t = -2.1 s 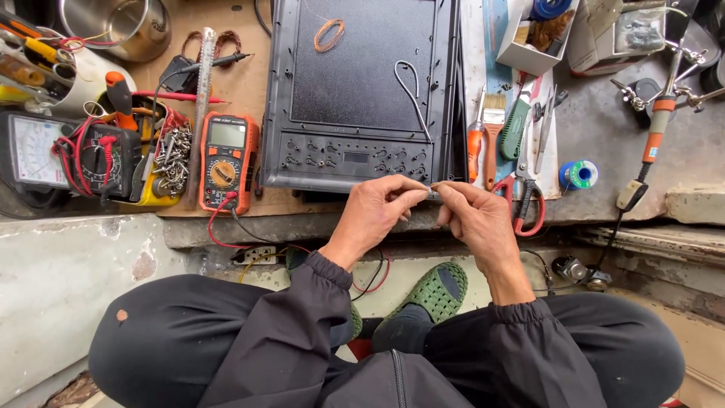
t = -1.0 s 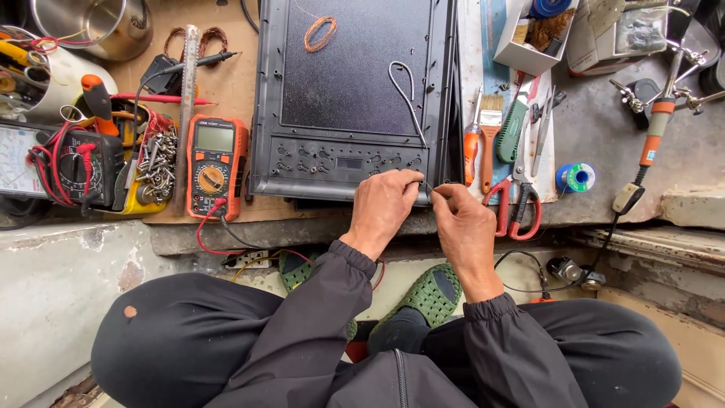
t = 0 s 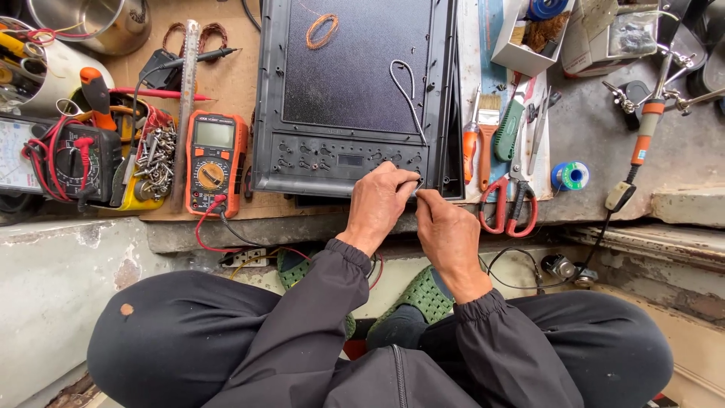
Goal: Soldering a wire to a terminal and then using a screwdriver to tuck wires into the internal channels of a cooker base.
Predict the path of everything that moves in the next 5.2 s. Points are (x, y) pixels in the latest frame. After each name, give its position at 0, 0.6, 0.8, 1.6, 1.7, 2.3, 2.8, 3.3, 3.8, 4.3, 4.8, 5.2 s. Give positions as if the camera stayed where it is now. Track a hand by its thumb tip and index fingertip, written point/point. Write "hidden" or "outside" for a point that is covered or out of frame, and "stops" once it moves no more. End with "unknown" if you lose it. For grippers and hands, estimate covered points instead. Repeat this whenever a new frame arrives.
thin copper wire strand: (418, 188) (407, 175) (412, 171) (425, 180) (423, 182) (414, 197) (413, 198) (413, 201) (413, 203) (406, 209) (415, 200) (416, 200)
left hand: (412, 186)/(420, 181) (400, 184)/(404, 181) (400, 186)/(404, 183) (403, 192)/(404, 190) (404, 192)/(404, 190) (405, 196)/(402, 198) (404, 198)/(403, 201) (407, 199)/(407, 202) (406, 195)/(409, 199) (405, 196)/(414, 193) (397, 195)/(413, 196) (395, 193)/(413, 195)
right hand: (424, 202)/(418, 197) (416, 167)/(415, 175) (420, 162)/(426, 162) (442, 179)/(452, 185) (437, 187)/(447, 192) (422, 202)/(424, 200) (423, 204)/(424, 205) (415, 211)/(413, 212) (409, 214)/(407, 213) (397, 225)/(384, 216) (414, 208)/(419, 200) (408, 211)/(420, 197)

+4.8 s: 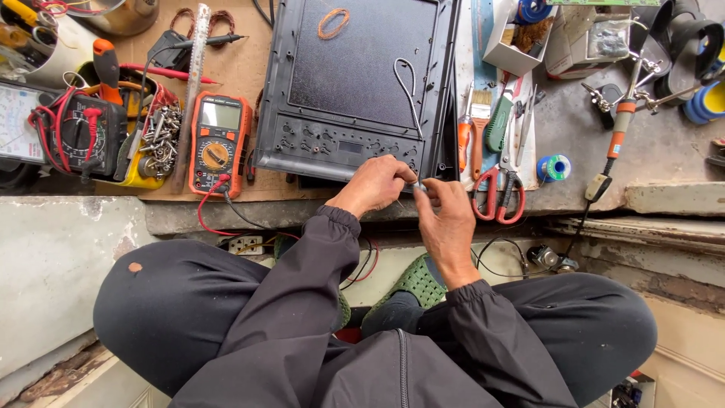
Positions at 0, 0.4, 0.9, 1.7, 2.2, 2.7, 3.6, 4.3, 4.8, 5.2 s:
left hand: (398, 181)/(413, 184) (396, 179)/(413, 183) (397, 178)/(416, 185) (403, 181)/(409, 184) (394, 174)/(399, 179) (403, 183)/(397, 178) (399, 179)/(405, 180) stops
right hand: (416, 191)/(421, 183) (410, 195)/(422, 181) (410, 188)/(418, 192) (426, 189)/(428, 191) (432, 182)/(434, 188) (432, 183)/(435, 187) (425, 188)/(426, 192) stops

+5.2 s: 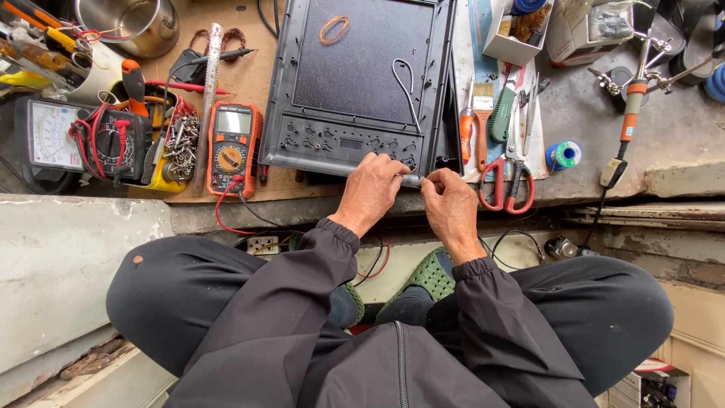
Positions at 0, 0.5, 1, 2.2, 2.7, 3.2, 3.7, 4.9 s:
thin copper wire strand: (416, 176) (415, 178) (410, 184) (412, 181) (416, 189) (406, 191) (408, 192) (412, 188)
left hand: (398, 177)/(405, 175) (404, 181)/(407, 179) (406, 190)/(409, 183) (410, 170)/(410, 182) (409, 170)/(408, 178) (411, 174)/(409, 179) stops
right hand: (424, 184)/(427, 188) (421, 186)/(423, 187) (414, 188)/(414, 189) (416, 184)/(415, 186) (419, 197)/(418, 195) (403, 205)/(398, 202) (409, 203)/(409, 204) (415, 187)/(412, 188)

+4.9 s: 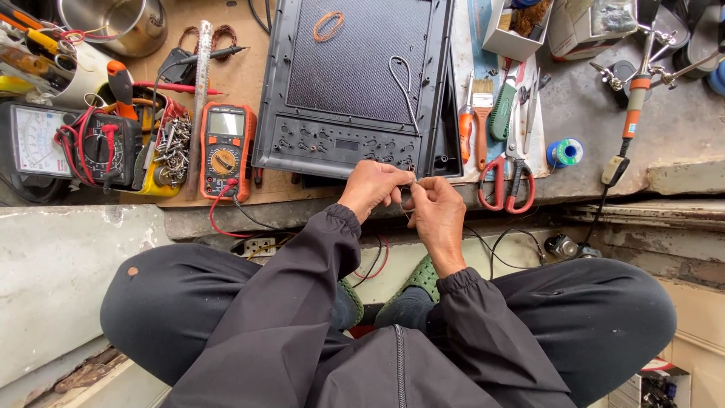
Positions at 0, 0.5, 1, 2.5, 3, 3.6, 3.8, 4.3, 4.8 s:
thin copper wire strand: (411, 190) (403, 191) (403, 169) (432, 153) (438, 153) (436, 149) (437, 147) (434, 135) (439, 149)
left hand: (408, 178)/(408, 181) (396, 179)/(397, 188) (385, 156)/(382, 156) (411, 130)/(412, 128) (425, 118)/(430, 121) (427, 125)/(427, 118) (428, 125)/(426, 116) (431, 128)/(427, 122) (429, 161)/(433, 146)
right hand: (414, 190)/(411, 190) (420, 187)/(415, 191) (418, 185)/(415, 194) (447, 165)/(449, 167) (451, 163)/(452, 164) (448, 160)/(451, 160) (453, 149)/(460, 144) (445, 139)/(444, 144) (446, 148)/(450, 154)

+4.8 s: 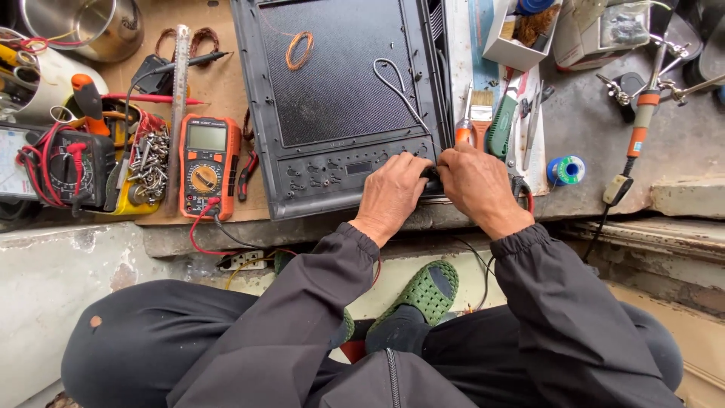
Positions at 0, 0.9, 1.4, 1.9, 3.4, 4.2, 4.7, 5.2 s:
thin copper wire strand: (435, 168) (448, 167) (438, 172) (428, 177) (419, 172) (430, 156) (444, 153) (452, 146)
left hand: (423, 181)/(428, 166) (430, 164)/(429, 159) (427, 162)/(426, 155) (427, 160)/(425, 155) (421, 162)/(418, 162) (419, 150)/(417, 150) (436, 141)/(435, 139) (455, 117)/(450, 125)
right hand: (442, 167)/(446, 172) (472, 177)/(468, 184) (451, 174)/(443, 185) (432, 179)/(424, 189) (403, 186)/(397, 183) (449, 170)/(450, 149) (452, 170)/(459, 141) (451, 163)/(446, 150)

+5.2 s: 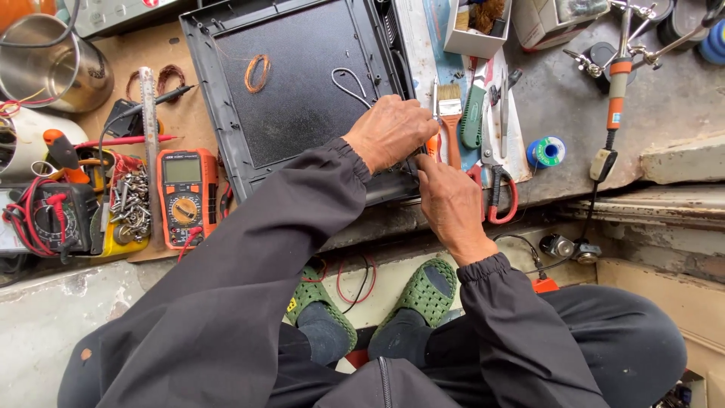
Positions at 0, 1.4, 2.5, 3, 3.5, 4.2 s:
thin copper wire strand: (421, 153) (419, 179) (404, 185) (395, 184) (396, 193) (405, 174)
left hand: (422, 123)/(418, 131) (404, 177)/(401, 172) (401, 175)/(399, 171) (398, 178)/(396, 167) (388, 190)/(395, 190) (391, 178)/(386, 179)
right hand: (422, 171)/(415, 159) (433, 187)/(439, 187) (412, 184)/(404, 195) (403, 186)/(402, 191) (406, 195)/(403, 197) (419, 169)/(421, 174)

